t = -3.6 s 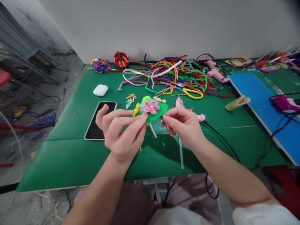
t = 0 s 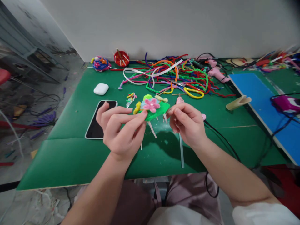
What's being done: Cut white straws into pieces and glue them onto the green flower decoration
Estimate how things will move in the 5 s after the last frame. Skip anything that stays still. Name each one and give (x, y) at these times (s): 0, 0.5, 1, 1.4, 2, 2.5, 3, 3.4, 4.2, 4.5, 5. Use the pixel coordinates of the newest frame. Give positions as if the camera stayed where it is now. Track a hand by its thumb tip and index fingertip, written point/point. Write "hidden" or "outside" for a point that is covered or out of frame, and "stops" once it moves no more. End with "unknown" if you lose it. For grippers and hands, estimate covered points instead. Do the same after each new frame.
green flower decoration with white straw legs: (153, 108) (153, 108) (153, 107) (152, 107) (154, 108) (138, 100) (138, 100) (146, 103) (137, 99) stops
left hand: (142, 117)/(148, 116) (142, 116)/(148, 116) (142, 116)/(148, 116) (142, 116)/(148, 115) (144, 117)/(150, 116) (131, 109)/(136, 106) (132, 110)/(135, 106) (139, 112)/(143, 110) (130, 108)/(134, 106) (130, 108)/(132, 105) (131, 109)/(135, 107)
right hand: (176, 110)/(171, 115) (170, 113)/(172, 116) (177, 106)/(180, 120) (175, 108)/(173, 109) (179, 118)/(179, 118) (180, 138)/(177, 135) (166, 127)/(164, 127) (181, 119)/(176, 120) (172, 107)/(160, 115) (162, 117)/(167, 120) (172, 106)/(172, 91)

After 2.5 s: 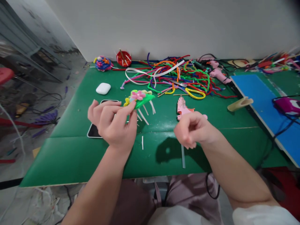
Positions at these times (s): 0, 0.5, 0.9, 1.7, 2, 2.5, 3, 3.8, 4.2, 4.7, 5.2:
green flower decoration with white straw legs: (141, 99) (141, 99) (148, 103) (140, 99) (140, 98) (141, 99) (157, 108) (160, 110) stops
left hand: (134, 109)/(139, 106) (134, 109)/(138, 106) (142, 112)/(145, 109) (132, 108)/(137, 106) (132, 107)/(135, 105) (134, 109)/(138, 106) (147, 114)/(151, 113) (151, 116)/(156, 116) stops
right hand: (182, 138)/(179, 135) (168, 127)/(166, 127) (184, 119)/(179, 120) (175, 108)/(162, 115) (163, 117)/(168, 120) (175, 106)/(175, 91) (170, 115)/(167, 111) (172, 118)/(168, 114) (172, 117)/(169, 111) stops

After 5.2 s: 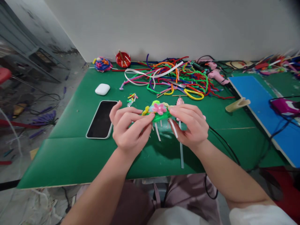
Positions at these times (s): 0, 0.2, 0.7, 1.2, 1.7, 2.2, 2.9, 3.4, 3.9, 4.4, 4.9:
green flower decoration with white straw legs: (158, 111) (158, 111) (158, 111) (158, 111) (158, 110) (158, 109) (161, 111) (160, 111) (152, 105) (146, 102) (141, 100)
left hand: (149, 119)/(155, 118) (149, 119)/(155, 118) (150, 119)/(154, 118) (151, 119)/(156, 119) (148, 118)/(152, 117) (147, 116)/(151, 113) (151, 118)/(155, 117) (151, 117)/(154, 115) (141, 111)/(143, 108) (136, 107)/(134, 105) (130, 106)/(129, 102)
right hand: (171, 118)/(169, 114) (170, 118)/(170, 115) (172, 119)/(170, 116) (171, 119)/(170, 116) (172, 120)/(170, 117) (172, 119)/(172, 112) (173, 117)/(171, 114) (173, 116)/(171, 114) (175, 115)/(171, 114) (179, 113)/(176, 121) (164, 116)/(162, 110)

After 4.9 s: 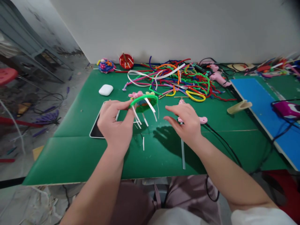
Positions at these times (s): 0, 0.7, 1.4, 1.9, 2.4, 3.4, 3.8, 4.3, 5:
green flower decoration with white straw legs: (144, 101) (163, 112) (164, 112) (164, 113) (155, 108) (159, 112) (159, 113) (159, 112) (158, 115)
left hand: (134, 106)/(133, 103) (152, 118)/(157, 116) (153, 118)/(158, 116) (154, 119)/(159, 117) (144, 115)/(149, 114) (145, 116)/(147, 114) (146, 116)/(147, 113) (145, 115)/(147, 114) (145, 114)/(144, 112)
right hand: (166, 117)/(165, 111) (172, 119)/(172, 118) (173, 118)/(174, 118) (174, 118)/(174, 118) (177, 107)/(173, 114) (171, 114)/(176, 124) (172, 115)/(176, 124) (171, 113)/(176, 123) (169, 112)/(172, 120)

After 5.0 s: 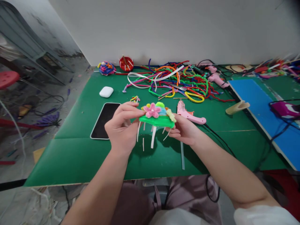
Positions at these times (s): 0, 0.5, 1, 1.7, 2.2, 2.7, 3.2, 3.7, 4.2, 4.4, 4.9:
green flower decoration with white straw legs: (157, 116) (159, 117) (165, 110) (163, 111) (163, 110) (163, 109) (162, 109) (162, 108) (161, 110) (160, 109) (163, 108)
left hand: (145, 115)/(144, 113) (147, 119)/(144, 107) (154, 121)/(154, 124) (154, 120)/(152, 122) (155, 120)/(152, 121) (154, 119)/(152, 120) (154, 119)/(151, 120) (152, 117)/(151, 119) (152, 117)/(149, 121) (152, 115)/(149, 119) (152, 114)/(151, 119)
right hand: (168, 113)/(171, 121) (170, 115)/(177, 121) (176, 109)/(183, 116) stops

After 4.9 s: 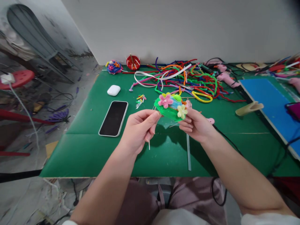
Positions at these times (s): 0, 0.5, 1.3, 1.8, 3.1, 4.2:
green flower decoration with white straw legs: (171, 107) (171, 107) (172, 108) (180, 102) (171, 107) (168, 112)
left hand: (161, 113)/(160, 118) (162, 116)/(160, 118) (161, 116)/(161, 121) (166, 118)/(167, 122) (151, 109)/(152, 104) (153, 120)/(158, 115)
right hand: (182, 109)/(190, 117) (181, 109)/(191, 117) (182, 109)/(191, 116) (189, 105)/(197, 112) (183, 105)/(191, 111) (182, 109)/(191, 116)

